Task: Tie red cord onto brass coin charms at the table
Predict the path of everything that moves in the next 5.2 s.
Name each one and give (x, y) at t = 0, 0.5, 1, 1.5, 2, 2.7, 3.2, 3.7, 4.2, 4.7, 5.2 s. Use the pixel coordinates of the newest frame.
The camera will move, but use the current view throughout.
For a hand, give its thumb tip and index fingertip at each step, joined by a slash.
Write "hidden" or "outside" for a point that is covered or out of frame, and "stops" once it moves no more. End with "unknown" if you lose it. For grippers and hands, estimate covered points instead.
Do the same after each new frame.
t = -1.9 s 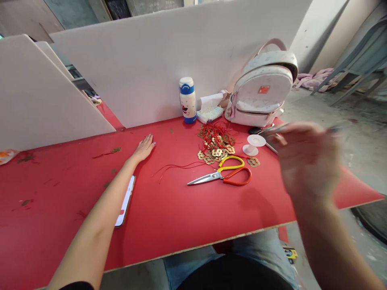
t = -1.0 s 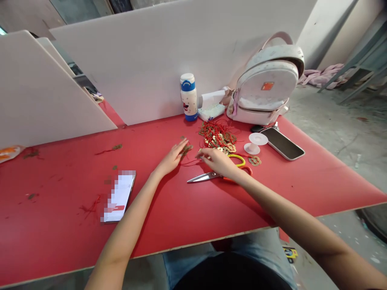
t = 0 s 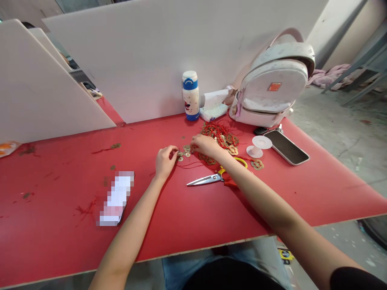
red cord: (189, 166) (189, 166) (189, 166) (189, 166) (189, 166) (189, 166) (189, 166) (189, 166) (198, 164) (187, 147) (194, 156)
left hand: (177, 152)/(179, 152) (181, 154)/(181, 154) (141, 145)/(144, 142) (139, 151)/(145, 144) (179, 149)/(185, 147) (191, 152)/(188, 151) (182, 162)/(184, 163) (176, 156)/(182, 157) (174, 147)/(176, 149) (171, 128)/(168, 132) (183, 135)/(180, 134)
right hand: (194, 149)/(191, 150) (186, 149)/(184, 149) (185, 149)/(183, 149) (189, 150)/(181, 146) (193, 152)/(192, 151) (193, 144)/(188, 144) (192, 158)/(187, 160) (192, 160)/(191, 163) (211, 139)/(211, 143) (200, 148)/(199, 151) (208, 139)/(200, 136)

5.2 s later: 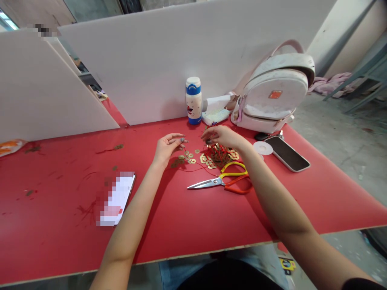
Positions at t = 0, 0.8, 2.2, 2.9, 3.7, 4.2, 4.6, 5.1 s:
red cord: (197, 160) (197, 153) (193, 142) (194, 150) (185, 155) (197, 149) (194, 150) (207, 128)
round brass coin: (207, 142) (194, 140) (194, 131) (193, 128) (183, 151) (193, 142) (188, 142) (191, 153)
left hand: (186, 139)/(183, 137) (193, 144)/(191, 143) (197, 152)/(198, 153) (165, 169)/(163, 165) (180, 147)/(181, 144) (169, 140)/(169, 142) (187, 150)/(189, 144) (194, 152)/(193, 152)
right hand: (210, 143)/(202, 140) (195, 138)/(194, 132) (193, 132)/(192, 132) (192, 128)/(191, 129) (184, 152)/(183, 153) (192, 142)/(191, 143) (188, 142)/(187, 142) (222, 98)/(214, 97)

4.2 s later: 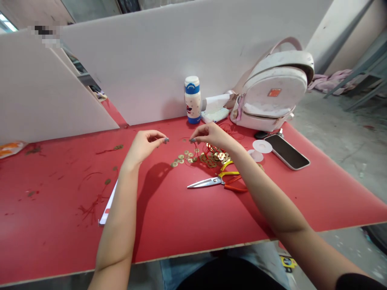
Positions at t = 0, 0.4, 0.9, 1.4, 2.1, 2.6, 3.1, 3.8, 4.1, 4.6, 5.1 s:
red cord: (195, 147) (193, 149) (205, 125) (204, 143) (192, 140) (194, 143) (193, 143) (212, 121) (217, 121) (211, 118) (217, 121)
round brass coin: (192, 141) (187, 141) (191, 152) (197, 171) (197, 171) (197, 171) (197, 171) (184, 151) (181, 144) (167, 134) (173, 136)
left hand: (168, 139)/(168, 141) (187, 149)/(188, 143) (193, 151)/(193, 151) (199, 156)/(204, 148) (199, 149)/(198, 154) (197, 150)/(201, 139) (196, 149)/(198, 134) (188, 149)/(189, 149) (185, 144)/(185, 147) (167, 127)/(168, 133) (179, 132)/(174, 131)
right hand: (191, 141)/(190, 142) (187, 141)/(186, 141) (220, 97)/(212, 96) (202, 121)/(201, 121) (193, 127)/(191, 128) (196, 129)/(194, 129) (200, 126)/(203, 126) (245, 90)/(248, 93) (268, 87)/(271, 89) (256, 104)/(258, 103) (258, 103)/(260, 102)

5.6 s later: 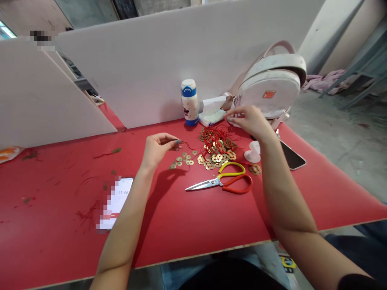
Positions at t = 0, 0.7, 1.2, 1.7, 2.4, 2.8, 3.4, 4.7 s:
red cord: (197, 147) (192, 148) (188, 148) (186, 142) (172, 128) (187, 140) (176, 160) (182, 157)
round brass coin: (178, 143) (181, 144) (182, 140) (163, 134) (126, 124) (176, 145) (176, 148) (179, 151)
round brass coin: (188, 157) (188, 157) (188, 157) (188, 157) (188, 157) (188, 157) (188, 156) (184, 145)
left hand: (181, 141)/(179, 141) (187, 142)/(183, 143) (186, 138)/(180, 139) (165, 133)/(165, 131) (134, 121)/(132, 122) (182, 144)/(178, 145) (182, 147)/(179, 149) (177, 153)/(181, 156)
right hand: (229, 120)/(224, 120) (192, 138)/(192, 142) (188, 142)/(186, 149) (214, 131)/(212, 132) (223, 128)/(225, 131) (196, 133)/(193, 135) (193, 156)/(189, 154) (187, 146)/(186, 147)

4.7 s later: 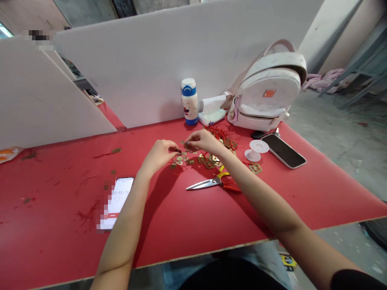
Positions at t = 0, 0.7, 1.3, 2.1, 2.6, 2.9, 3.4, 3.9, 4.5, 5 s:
red cord: (183, 156) (183, 157) (193, 150) (224, 119) (240, 108) (243, 111) (204, 124) (186, 130) (204, 128) (200, 140)
round brass coin: (179, 151) (180, 151) (183, 150) (185, 150) (191, 153) (191, 153) (179, 138) (168, 133) (168, 135) (179, 138)
round brass coin: (184, 144) (184, 146) (189, 144) (184, 146) (190, 150) (190, 152) (183, 137) (171, 132) (171, 134) (182, 137)
left hand: (177, 153)/(182, 155) (179, 153)/(184, 155) (185, 150)/(186, 151) (189, 150)/(191, 140) (195, 154)/(199, 145) (195, 153)/(196, 151) (184, 138)/(181, 138) (172, 132)/(169, 133) (171, 133)/(169, 134) (184, 138)/(182, 137)
right hand: (187, 146)/(186, 146) (185, 147)/(184, 146) (188, 143)/(187, 138) (277, 60)/(268, 71) (315, 57)/(320, 60) (323, 62)/(342, 46) (223, 99)/(221, 105) (197, 125)/(198, 137) (271, 80)/(246, 98) (216, 121)/(209, 103)

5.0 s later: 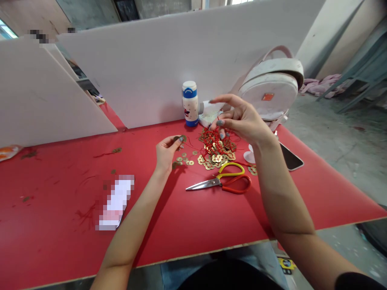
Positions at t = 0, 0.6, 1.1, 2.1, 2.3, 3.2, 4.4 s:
red cord: (201, 141) (213, 165) (209, 162) (195, 169) (196, 169) (196, 172) (196, 174)
round brass coin: (180, 139) (190, 157) (193, 159) (193, 162) (193, 162) (194, 164) (195, 167)
round brass coin: (183, 139) (192, 156) (195, 158) (196, 162) (196, 162) (196, 163) (197, 167)
left hand: (185, 139)/(182, 138) (194, 156)/(191, 156) (195, 158)/(195, 156) (194, 161)/(193, 160) (194, 162)/(194, 160) (193, 163)/(194, 161) (196, 167)/(197, 165)
right hand: (216, 123)/(210, 106) (243, 156)/(235, 154) (224, 150)/(219, 147) (201, 162)/(195, 163) (200, 162)/(194, 164) (197, 169)/(189, 163) (196, 167)/(189, 164)

